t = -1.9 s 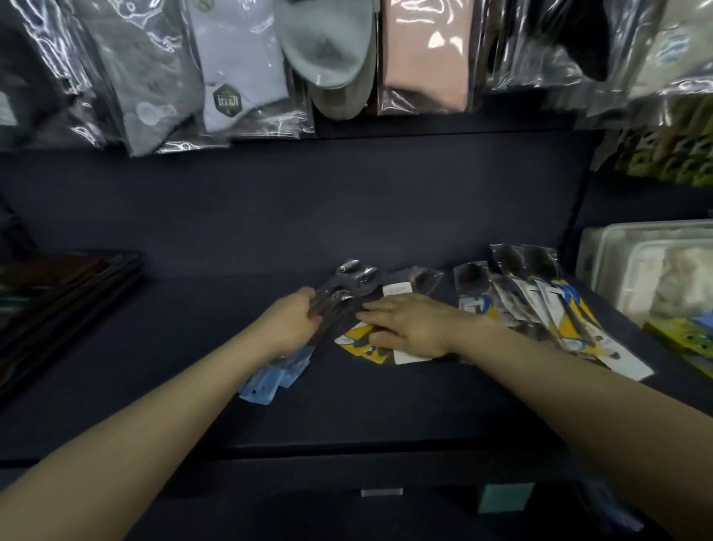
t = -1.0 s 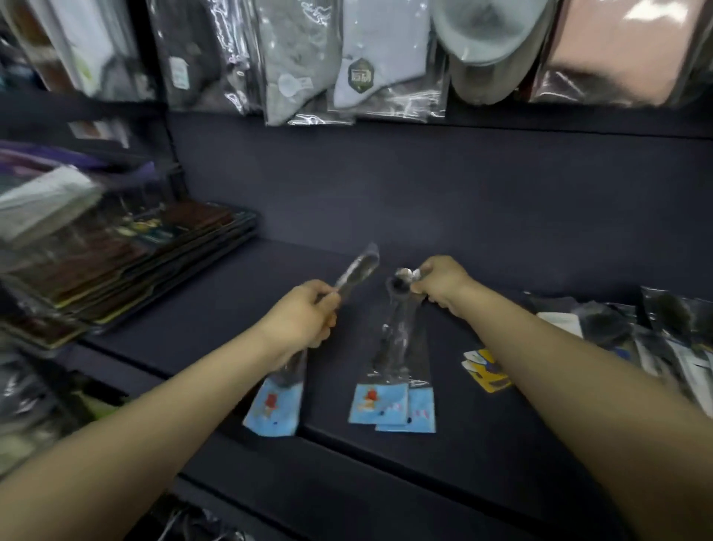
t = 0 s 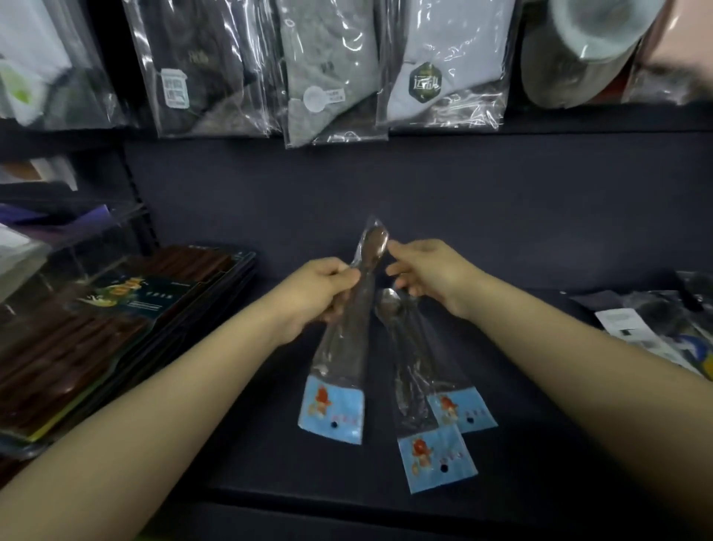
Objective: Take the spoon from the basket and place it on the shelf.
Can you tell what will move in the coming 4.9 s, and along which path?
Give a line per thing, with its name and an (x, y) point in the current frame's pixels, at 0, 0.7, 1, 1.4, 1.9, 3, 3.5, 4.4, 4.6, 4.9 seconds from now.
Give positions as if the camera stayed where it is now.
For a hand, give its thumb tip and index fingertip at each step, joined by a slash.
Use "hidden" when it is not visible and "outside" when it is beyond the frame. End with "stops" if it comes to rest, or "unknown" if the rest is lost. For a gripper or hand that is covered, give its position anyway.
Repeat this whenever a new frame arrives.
spoon in clear sleeve with blue label: (348, 329) (483, 357) (470, 366) (441, 353) (393, 359) (368, 418) (382, 426) (351, 411) (351, 414) (357, 460)
spoon in clear sleeve with blue label: (429, 351) (476, 366) (460, 373) (434, 356) (400, 350) (429, 397) (419, 402) (438, 396) (469, 402) (452, 465)
spoon in clear sleeve with blue label: (414, 390) (417, 391) (389, 356) (386, 350) stops
left hand: (360, 271)/(355, 286) (422, 349)/(409, 301) (396, 331)/(384, 290) (406, 272)/(414, 300) (398, 294)/(417, 323) (377, 348)/(391, 325) (384, 323)/(379, 289) (378, 366)/(354, 336) (375, 369)/(364, 344) (379, 400)/(379, 370)
right hand: (383, 244)/(384, 261) (451, 261)/(454, 274) (435, 278)/(438, 287) (432, 256)/(430, 264) (418, 268)/(414, 268) (411, 317)/(427, 298) (403, 341)/(414, 343) (419, 325)/(416, 302) (435, 320)/(431, 295) (419, 369)/(423, 365)

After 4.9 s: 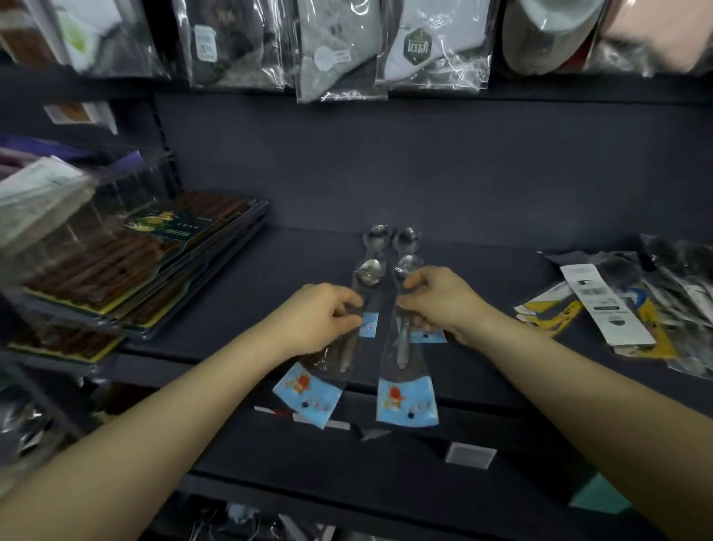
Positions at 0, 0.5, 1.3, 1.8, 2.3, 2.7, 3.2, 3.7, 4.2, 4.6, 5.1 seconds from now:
spoon in clear sleeve with blue label: (340, 348) (338, 348) (339, 362) (327, 356) stops
spoon in clear sleeve with blue label: (407, 344) (398, 345) (383, 338) (372, 345) stops
spoon on yellow card: (602, 299) (602, 299) (602, 299) (593, 302) (564, 304) (538, 237) (530, 231) (493, 237) (464, 272) (453, 282) (466, 274)
spoon on yellow card: (563, 303) (563, 303) (563, 303) (563, 303) (563, 303) (563, 303) (563, 303) (563, 303) (524, 320) (493, 294) (490, 290)
spoon on yellow card: (568, 313) (568, 313) (568, 313) (568, 313) (568, 313) (568, 313) (568, 313) (568, 313) (535, 333) (506, 306) (506, 301)
left hand: (363, 315)/(366, 296) (368, 304)/(371, 276) (384, 304)/(404, 265) (523, 262)/(529, 237) (583, 287)/(567, 276) (524, 179)/(573, 235) (520, 211)/(520, 200) (503, 218)/(502, 213) (465, 262)/(470, 254) (469, 275)/(471, 258) (488, 322)/(501, 282)
right hand: (399, 297)/(404, 296) (376, 310)/(394, 270) (391, 257)/(401, 237) (586, 273)/(590, 272) (546, 276)/(554, 274) (570, 238)/(547, 233) (538, 226)/(537, 228) (511, 252)/(499, 268) (558, 275)/(534, 243) (506, 246)/(496, 234) (496, 243)/(498, 245)

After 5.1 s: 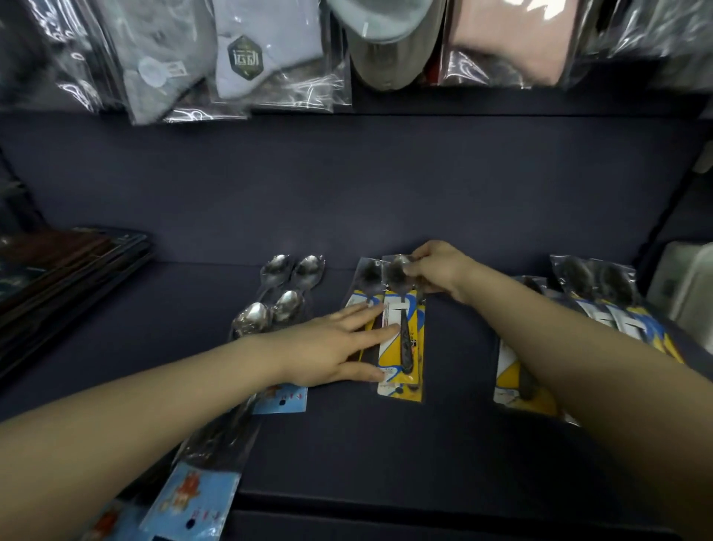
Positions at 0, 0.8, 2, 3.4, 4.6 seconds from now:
spoon in clear sleeve with blue label: (187, 435) (187, 435) (168, 443) (157, 434) (157, 434)
spoon on yellow card: (362, 312) (333, 312) (331, 302) stops
spoon on yellow card: (399, 323) (402, 328) (369, 311) stops
spoon on yellow card: (410, 340) (429, 341) (405, 330) (468, 363) (295, 403)
spoon on yellow card: hidden hidden hidden (624, 333) (413, 385)
left hand: (381, 372)/(401, 319) (358, 347)/(355, 291) (177, 433)/(235, 321) (486, 333)/(483, 345) (317, 374)/(303, 324)
right hand: (405, 270)/(406, 272) (398, 275)/(409, 272) (228, 405)/(255, 312) (559, 270)/(579, 270) (406, 294)/(402, 306)

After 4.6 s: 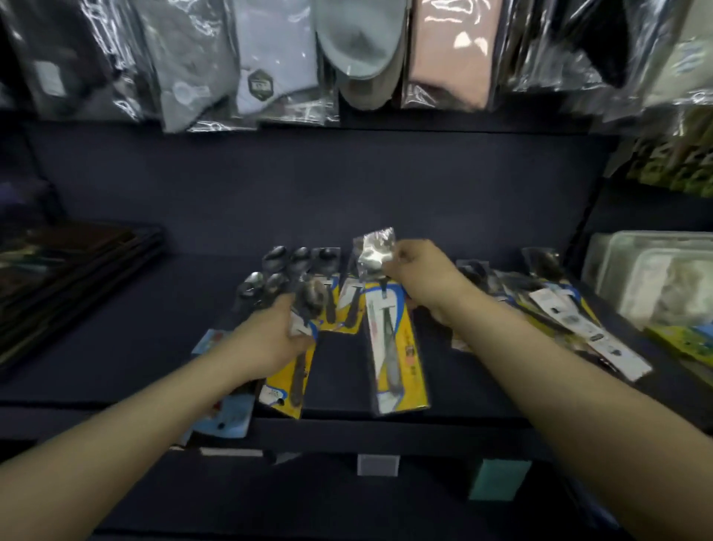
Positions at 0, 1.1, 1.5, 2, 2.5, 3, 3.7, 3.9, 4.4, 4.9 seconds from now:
spoon on yellow card: (351, 296) (359, 286) stops
spoon on yellow card: (299, 348) (301, 354) (305, 365) (298, 352) (299, 353) (309, 348) stops
spoon on yellow card: (390, 326) (347, 348) (347, 348) (347, 348) (350, 351) stops
spoon on yellow card: hidden hidden hidden hidden hidden hidden hidden (536, 312) (460, 290) (391, 304)
left hand: (315, 329)/(302, 294) (324, 316)/(334, 275) (349, 283)/(349, 274) (338, 296)/(351, 256) (307, 358)/(330, 293) (320, 352)/(332, 292) (343, 326)/(360, 282) (383, 311)/(397, 275) (451, 237)/(448, 243) (388, 261)/(399, 260)
right hand: (385, 264)/(382, 274) (370, 257)/(372, 260) (357, 256)/(355, 254) (365, 266)/(373, 271) (361, 264)/(372, 287) (351, 281)/(362, 281) (444, 272)/(443, 268) (485, 286)/(500, 300) (458, 246)/(456, 264) (460, 269)/(464, 264)

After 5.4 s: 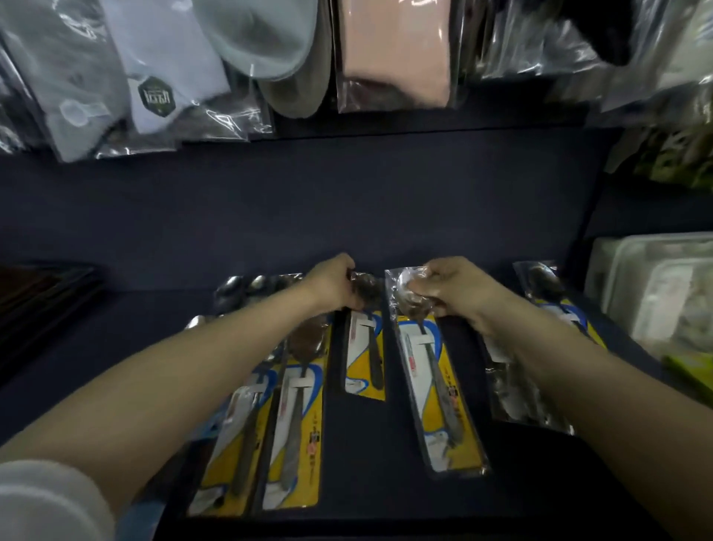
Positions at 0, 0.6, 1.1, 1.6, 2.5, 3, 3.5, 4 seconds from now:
spoon on yellow card: (432, 370) (474, 346) (354, 378) (347, 408) (340, 415) stops
spoon on yellow card: hidden hidden (456, 379) (456, 379) (453, 357) (418, 317) (399, 326) (395, 323)
spoon on yellow card: hidden hidden hidden hidden hidden (590, 348) (562, 327) (414, 380)
left hand: (365, 307)/(358, 284) (372, 341)/(374, 301) (347, 396)/(360, 343) (364, 533)/(384, 412) (418, 343)/(415, 308) (413, 284)/(416, 285) (405, 294)/(403, 263) (367, 392)/(376, 349)
right hand: (405, 285)/(414, 289) (466, 262)/(472, 278) (357, 304)/(361, 307) (348, 323)/(358, 314) (449, 289)/(463, 291) (517, 316)/(537, 317) (549, 280)/(523, 261) (395, 336)/(412, 310)

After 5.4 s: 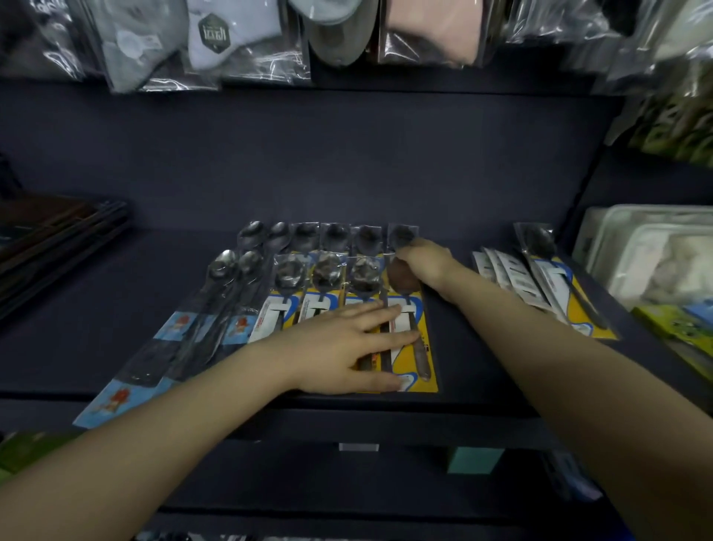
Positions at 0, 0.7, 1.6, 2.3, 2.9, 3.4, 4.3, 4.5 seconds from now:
spoon on yellow card: (563, 284) (569, 284) (537, 266) (437, 279) (433, 263) (435, 266) (435, 266) hidden
spoon on yellow card: (569, 288) (577, 287) (571, 265) (489, 298) (454, 331) (460, 345) (452, 336) (452, 336)
spoon on white-backed card: hidden hidden (565, 301) (565, 301) (565, 301) (565, 301) (597, 298) (578, 270)
left hand: (396, 380)/(420, 327) (474, 311)/(479, 290) (518, 216)/(527, 233) (435, 239)/(429, 211) (422, 243)/(442, 244) (440, 329)/(464, 303) (520, 289)/(506, 289) (525, 257)/(519, 251)
right hand: (400, 252)/(398, 265) (531, 270)/(555, 274) (529, 228)/(535, 242) (478, 257)/(481, 252) (465, 289)/(456, 278) (448, 308)/(440, 305) (572, 288)/(578, 287) (592, 260)/(586, 265)

